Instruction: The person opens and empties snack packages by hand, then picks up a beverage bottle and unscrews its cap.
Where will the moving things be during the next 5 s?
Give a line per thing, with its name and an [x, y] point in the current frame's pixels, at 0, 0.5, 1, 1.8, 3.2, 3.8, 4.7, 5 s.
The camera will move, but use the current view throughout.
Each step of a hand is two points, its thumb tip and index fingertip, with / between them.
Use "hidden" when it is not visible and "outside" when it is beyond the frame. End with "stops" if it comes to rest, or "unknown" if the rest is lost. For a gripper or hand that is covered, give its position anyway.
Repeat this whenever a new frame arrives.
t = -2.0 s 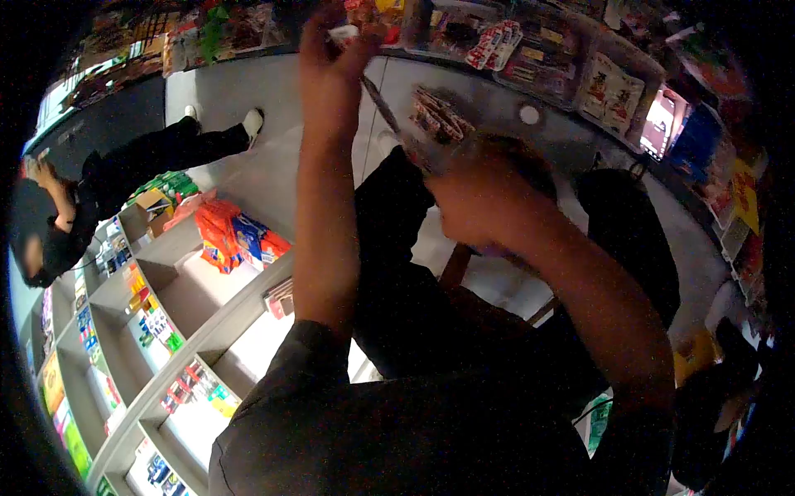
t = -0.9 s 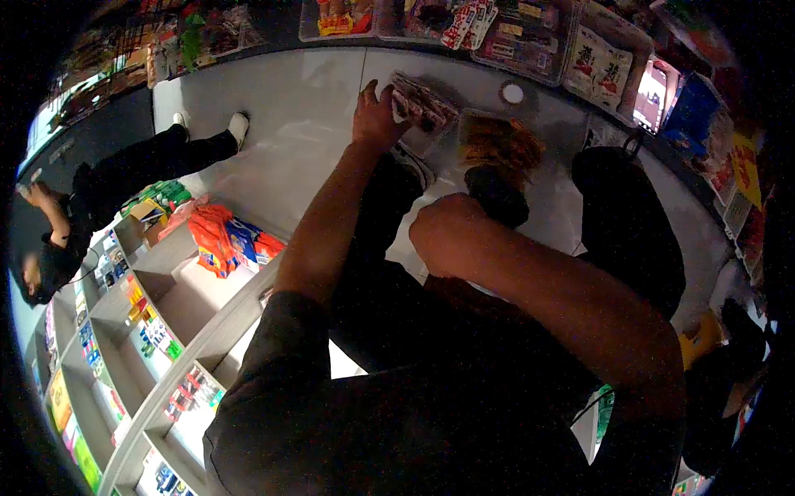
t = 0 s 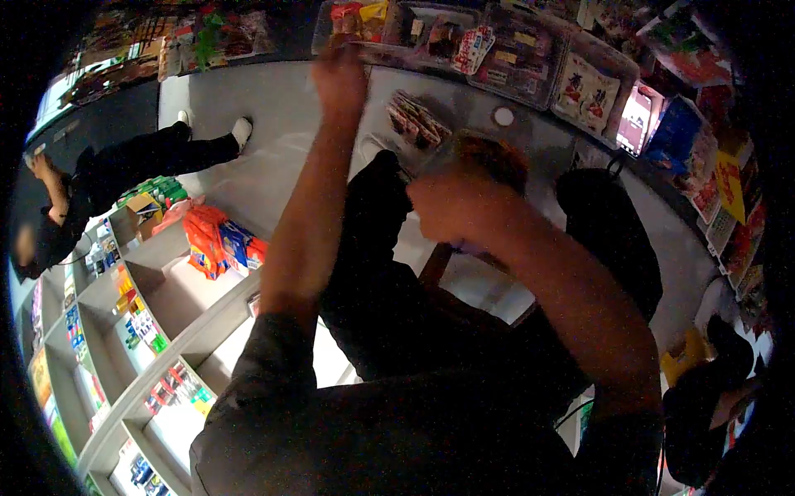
dark gray and purple cloth: [475, 246] [438, 90] [452, 72] [478, 88] [473, 123] [496, 109] [480, 77] [403, 83]
clear jerky packet with red and white label: [349, 43] [410, 62] [433, 63] [450, 54] [451, 61] [474, 46] [414, 67] [385, 99]
left hand: [357, 47]/[356, 37] [388, 50]/[443, 33] [402, 26]/[461, 20] [425, 37]/[457, 19] [411, 29]/outside [433, 24]/[478, 19] [378, 25]/[440, 12] [372, 21]/[425, 7]
right hand: [438, 223]/[439, 215] [420, 43]/[425, 33] [448, 21]/[451, 3] [472, 12]/[478, 3] [452, 7]/[445, 14] [481, 1]/outside [471, 8]/outside [383, 73]/[377, 50]

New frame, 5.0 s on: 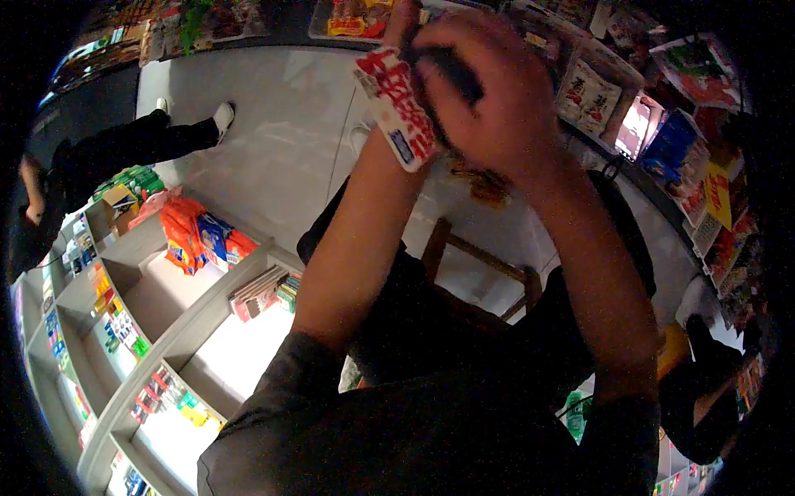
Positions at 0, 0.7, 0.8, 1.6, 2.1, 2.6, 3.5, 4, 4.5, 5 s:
dark gray and purple cloth: [450, 77] [498, 68] [518, 74] [435, 105] [489, 82] [501, 82] [495, 81] [466, 115] [527, 82] [419, 120]
clear jerky packet with red and white label: [410, 89] [446, 99] [462, 113] [396, 76] [464, 99] [452, 100] [468, 106] [407, 65] [412, 61] [395, 52]
left hand: [407, 4]/outside [418, 10]/[465, 3] [429, 19]/[478, 11] [367, 14]/outside [444, 28]/[475, 14] [446, 27]/[464, 4] [430, 29]/[464, 12] [371, 12]/outside [370, 11]/[394, 2] [356, 8]/[395, 3]
right hand: [427, 62]/[426, 36] [498, 12]/outside [511, 13]/[517, 0] [409, 76]/[410, 55] [493, 32]/[504, 19] [496, 23]/[509, 16] [480, 24]/[485, 16] [461, 53]/[466, 41] [523, 5]/[510, 22] [406, 126]/[389, 89]

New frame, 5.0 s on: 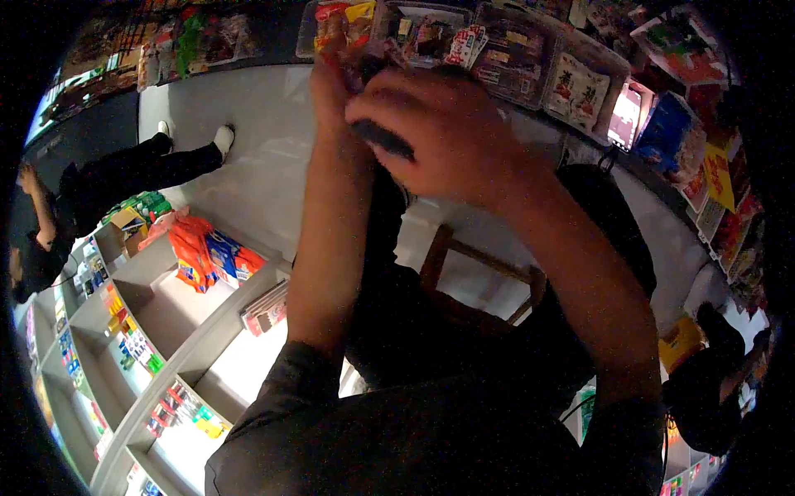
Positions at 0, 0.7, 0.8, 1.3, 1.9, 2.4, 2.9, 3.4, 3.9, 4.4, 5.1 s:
dark gray and purple cloth: [388, 136] [409, 82] [381, 117] [424, 112] [509, 152] [433, 143] [474, 104] [437, 93] [428, 84] [415, 115] [436, 99]
clear jerky packet with red and white label: [369, 68] [388, 52] [385, 44] [391, 46] [489, 71] [411, 42] [453, 93] [411, 88] [399, 99] [397, 88] [387, 116]
left hand: [324, 32]/[365, 20] [337, 27]/[400, 7] [327, 38]/[375, 15] [358, 35]/[407, 10] [475, 59]/[489, 12] [356, 35]/[394, 5] [390, 55]/[428, 8] [382, 44]/[437, 19] [368, 37]/[418, 8] [369, 44]/[413, 41] [339, 72]/[372, 49]
right hand: [377, 143]/[355, 111] [384, 79]/[392, 51] [357, 122]/[355, 87] [393, 68]/[407, 51] [499, 69]/[507, 54] [423, 73]/[430, 60] [455, 27]/[453, 19] [419, 42]/[429, 21] [430, 46]/[432, 25] [393, 87]/[388, 67] [418, 75]/[414, 52]

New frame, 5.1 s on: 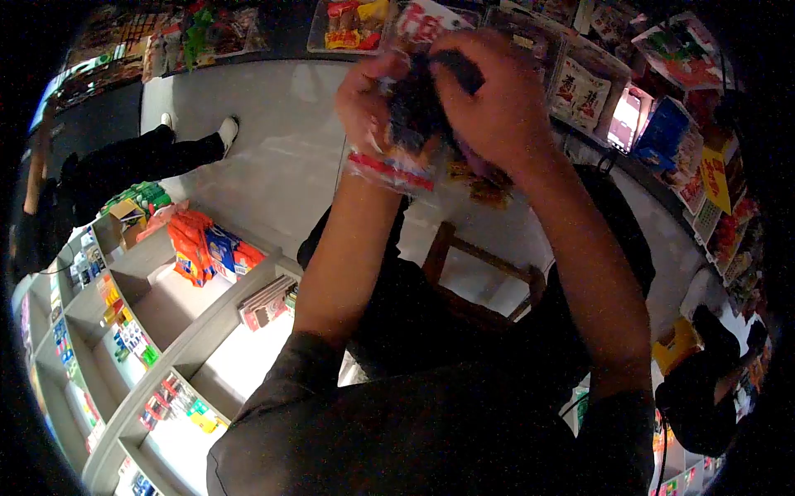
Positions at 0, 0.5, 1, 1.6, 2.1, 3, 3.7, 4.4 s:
dark gray and purple cloth: [456, 89] [512, 88] [494, 102] [485, 102] [483, 105] [486, 107] [476, 136] [466, 137]
clear jerky packet with red and white label: [410, 102] [406, 112] [381, 109] [398, 118] [392, 133] [396, 132] [408, 126] [404, 128]
left hand: [368, 59]/[400, 39] [397, 75]/[411, 63] [377, 60]/[367, 58] [379, 94]/[364, 76] [380, 118]/[382, 107] [383, 114]/[383, 102] [415, 157]/[422, 140] [406, 152]/[413, 144]
right hand: [440, 66]/[438, 46] [503, 45]/[503, 27] [482, 56]/[480, 54] [475, 65]/[471, 59] [465, 67]/[466, 55] [468, 63]/[465, 44] [460, 84]/[456, 60] [449, 81]/[447, 55]

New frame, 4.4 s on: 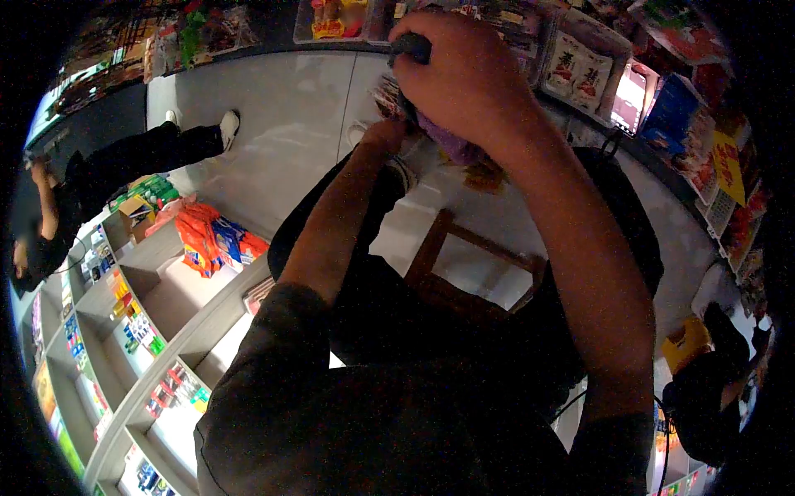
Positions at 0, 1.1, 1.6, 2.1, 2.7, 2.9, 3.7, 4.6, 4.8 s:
dark gray and purple cloth: [429, 118] [446, 104] [453, 105] [448, 113] [445, 110] [443, 113] [440, 165] [462, 158] [427, 58]
clear jerky packet with red and white label: [396, 114] [372, 125] [362, 116] [359, 110] [375, 122] [379, 126] hidden hidden hidden
clear jerky packet with red and white label: [429, 22] [429, 22] [429, 22] [429, 22] [429, 22] [429, 22] [429, 22] [364, 46] [370, 86]
left hand: [399, 138]/[407, 130] [356, 112]/[359, 109] [332, 117]/[331, 113] [320, 112]/[323, 109] [344, 124]/[350, 120] [353, 117]/[360, 113] [392, 99]/[391, 89] [352, 41]/[363, 28] [327, 45]/[348, 28]
right hand: [404, 60]/[401, 33] [414, 42]/[424, 37] [423, 48]/[426, 37] [418, 49]/[417, 42] [421, 51]/[421, 35] [419, 54]/[421, 36] [400, 118]/[394, 105] [425, 102]/[415, 87] [408, 22]/outside

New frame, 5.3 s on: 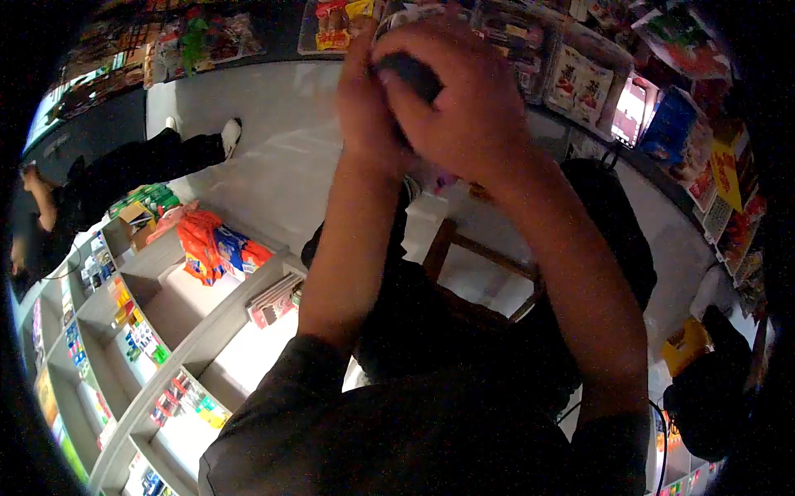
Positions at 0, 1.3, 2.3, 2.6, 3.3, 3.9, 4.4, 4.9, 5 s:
dark gray and purple cloth: [410, 84] [451, 91] [467, 85] [457, 87] [495, 78] [509, 76] [442, 126] [530, 78] [514, 85]
clear jerky packet with red and white label: [400, 118] [423, 86] [454, 75] [424, 71] [459, 80] [453, 57] [392, 50] [484, 70] [468, 80]
left hand: [348, 36]/[410, 13] [378, 36]/[437, 13] [440, 25]/[496, 39] [406, 25]/outside outside [402, 28]/[466, 12] [356, 24]/outside [472, 64]/[481, 23] [446, 61]/[467, 26]
right hand: [389, 69]/[382, 45] [435, 24]/[435, 6] outside [446, 15]/[451, 2] [483, 9]/[491, 2] [497, 7]/outside [419, 61]/[428, 49] outside [498, 14]/[511, 4]

